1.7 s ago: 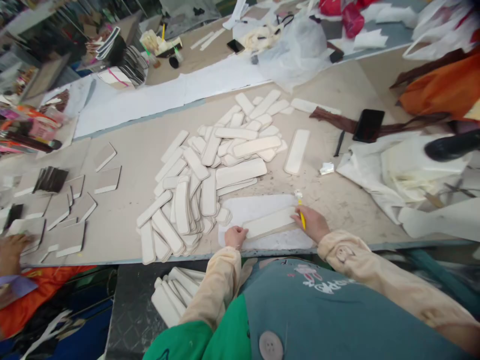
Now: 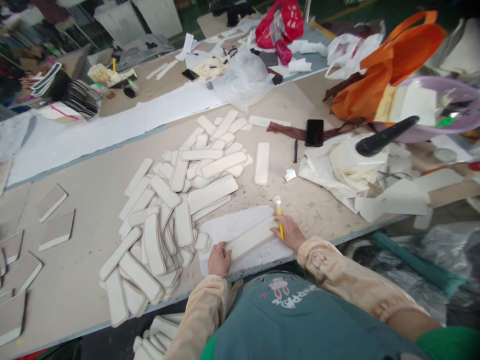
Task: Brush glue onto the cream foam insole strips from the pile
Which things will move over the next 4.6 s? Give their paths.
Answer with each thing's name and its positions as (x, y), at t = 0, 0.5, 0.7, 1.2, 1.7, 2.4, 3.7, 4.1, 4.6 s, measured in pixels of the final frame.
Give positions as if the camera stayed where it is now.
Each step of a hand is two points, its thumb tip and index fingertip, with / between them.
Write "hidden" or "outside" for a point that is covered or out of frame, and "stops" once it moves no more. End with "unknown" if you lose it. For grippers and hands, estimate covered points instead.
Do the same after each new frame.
yellow-handled glue brush: (280, 220) (292, 209) (305, 182) (335, 173) (357, 182) (364, 174) (344, 174) (335, 173) (329, 172)
cream foam insole strip: (251, 238) (253, 240) (263, 239) (291, 247) (310, 250) (315, 249) (305, 237) (300, 237) (296, 237)
left hand: (228, 251)/(226, 245) (237, 265)/(233, 260) (248, 274)/(250, 264) (289, 280)/(286, 274) (302, 283)/(303, 274) (306, 281)/(309, 276) (304, 279)/(302, 267) (302, 276)/(299, 265) (301, 275)/(294, 263)
right hand: (273, 228)/(273, 222) (274, 216)/(282, 208) (281, 192)/(292, 183) (310, 182)/(320, 174) (336, 184)/(337, 183) (331, 189)/(347, 174) (319, 186)/(328, 172) (310, 185)/(321, 172) (304, 184)/(316, 172)

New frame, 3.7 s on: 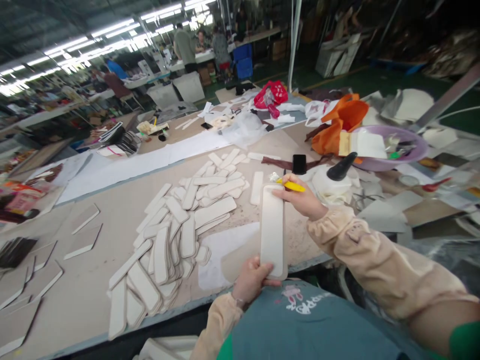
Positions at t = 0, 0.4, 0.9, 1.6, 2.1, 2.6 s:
yellow-handled glue brush: (290, 185) (285, 185) (281, 184) (280, 219) (243, 257) (269, 232)
cream foam insole strip: (273, 230) (271, 232) (268, 231) (254, 244) (253, 242) (249, 248)
left hand: (275, 264)/(278, 261) (276, 265)/(277, 261) (274, 264)/(273, 260) (243, 259)/(243, 260) (238, 262)/(237, 268) (238, 265)/(237, 266)
right hand: (275, 192)/(284, 185) (270, 192)/(280, 185) (266, 191)/(276, 184) (271, 224)/(276, 222) (239, 268)/(239, 258) (266, 239)/(266, 234)

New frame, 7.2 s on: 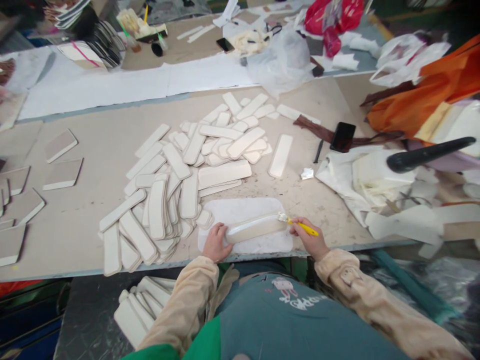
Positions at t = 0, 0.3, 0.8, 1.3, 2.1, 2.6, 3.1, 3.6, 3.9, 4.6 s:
yellow-handled glue brush: (301, 226) (268, 236) (262, 239) (306, 229) (330, 229) (327, 234) (322, 229) (324, 234) (338, 228) (309, 233)
cream foam insole strip: (224, 173) (224, 173) (224, 173) (224, 173) (224, 173) (224, 173) (228, 170) (228, 168) (232, 167) (267, 251)
left hand: (230, 244)/(228, 228) (230, 245)/(228, 228) (230, 245)/(229, 228) (230, 243)/(229, 229) (224, 227)/(221, 213) (228, 182)/(227, 172) (226, 179)/(227, 175) (224, 176)/(226, 175) (224, 175)/(226, 176) (244, 263)/(241, 264)
right hand: (294, 225)/(292, 224) (265, 239)/(261, 237) (258, 241)/(255, 240) (300, 230)/(298, 228) (324, 227)/(321, 222) (319, 233)/(319, 227) (313, 229)/(314, 223) (317, 233)/(316, 228) (326, 230)/(326, 223) (297, 237)/(303, 235)

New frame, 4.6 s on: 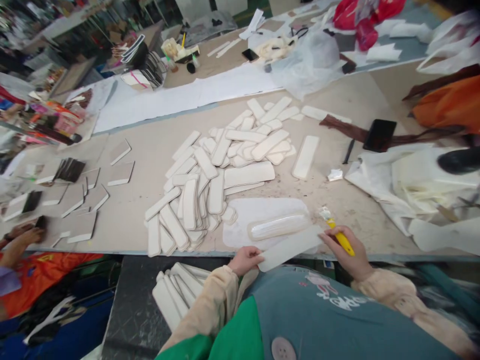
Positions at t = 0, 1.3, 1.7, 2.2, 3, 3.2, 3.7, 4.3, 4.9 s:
yellow-handled glue brush: (337, 233) (313, 216) (268, 230) (305, 223) (320, 217) (326, 210) (379, 191) (379, 196) (406, 161)
cream foam insole strip: (291, 247) (278, 223) (278, 224) (277, 224) (281, 224) (288, 220) (314, 220) (324, 219) (334, 213)
beige insole backing strip: (278, 226) hidden hidden hidden (279, 227) (286, 223) (311, 219) (320, 217) (330, 212)
left hand: (268, 256)/(264, 258) (251, 227)/(249, 226) (251, 227)/(249, 225) (251, 227)/(250, 225) (255, 228)/(255, 219) (277, 222)/(272, 205) (312, 208)/(307, 207) (321, 211)/(313, 212) (310, 240)/(328, 240)
right hand: (323, 236)/(331, 235) (307, 223)/(306, 221) (268, 243)/(267, 235) (300, 232)/(301, 224) (310, 219)/(313, 216) (310, 214)/(318, 211) (341, 196)/(362, 189) (349, 195)/(363, 194) (371, 162)/(392, 160)

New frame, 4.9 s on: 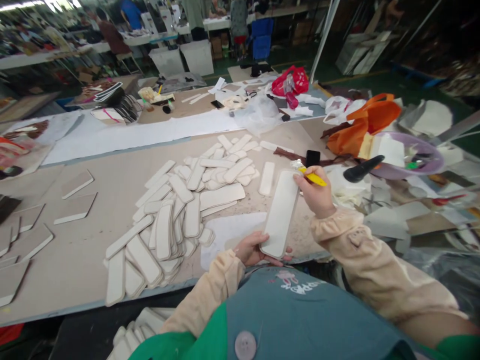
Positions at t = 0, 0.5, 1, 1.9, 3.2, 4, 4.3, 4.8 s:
yellow-handled glue brush: (311, 175) (310, 178) (317, 181) (317, 181) (270, 163) (285, 213) (276, 236) (246, 248)
cream foam insole strip: (281, 213) (277, 217) (281, 218) (280, 218) (241, 176) (231, 168) stops
beige insole backing strip: (282, 215) (279, 218) (284, 219) (284, 219) (240, 173) hidden hidden hidden
left hand: (269, 237)/(284, 237) (274, 242)/(274, 238) (278, 243)/(276, 240) (274, 242)/(277, 247) (222, 177)/(218, 182) (234, 253)/(226, 235) (236, 258)/(229, 239) (235, 259)/(227, 240)
right hand: (295, 177)/(305, 175) (296, 182)/(305, 179) (303, 182)/(312, 180) (303, 183)/(313, 180) (262, 165)/(267, 165) (279, 217)/(280, 214) (272, 240)/(271, 240) (243, 252)/(242, 252)

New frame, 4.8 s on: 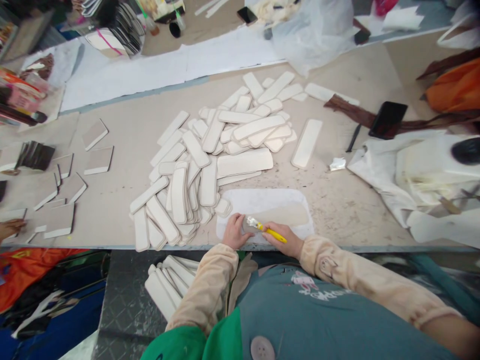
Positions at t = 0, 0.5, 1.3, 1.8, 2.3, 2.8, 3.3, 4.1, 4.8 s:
yellow-handled glue brush: (269, 231) (286, 224) (267, 232) (297, 227) (319, 224) (344, 222) (358, 225) (362, 211) (333, 222)
cream foam insole strip: (245, 162) (245, 162) (245, 162) (245, 162) (245, 162) (245, 162) (248, 160) (255, 160) (285, 240)
left hand: (252, 235)/(246, 215) (253, 234)/(246, 216) (253, 235)/(247, 216) (253, 234)/(247, 216) (253, 233)/(247, 217) (253, 237)/(246, 215) (248, 175)/(249, 165) (253, 161)/(253, 163) (262, 246)/(260, 249)
right hand: (265, 236)/(263, 234) (282, 226)/(281, 226) (264, 234)/(263, 235) (293, 229)/(291, 231) (312, 225)/(310, 226) (333, 221)/(331, 221) (346, 222)/(346, 219) (347, 213)/(349, 207) (321, 227)/(325, 224)

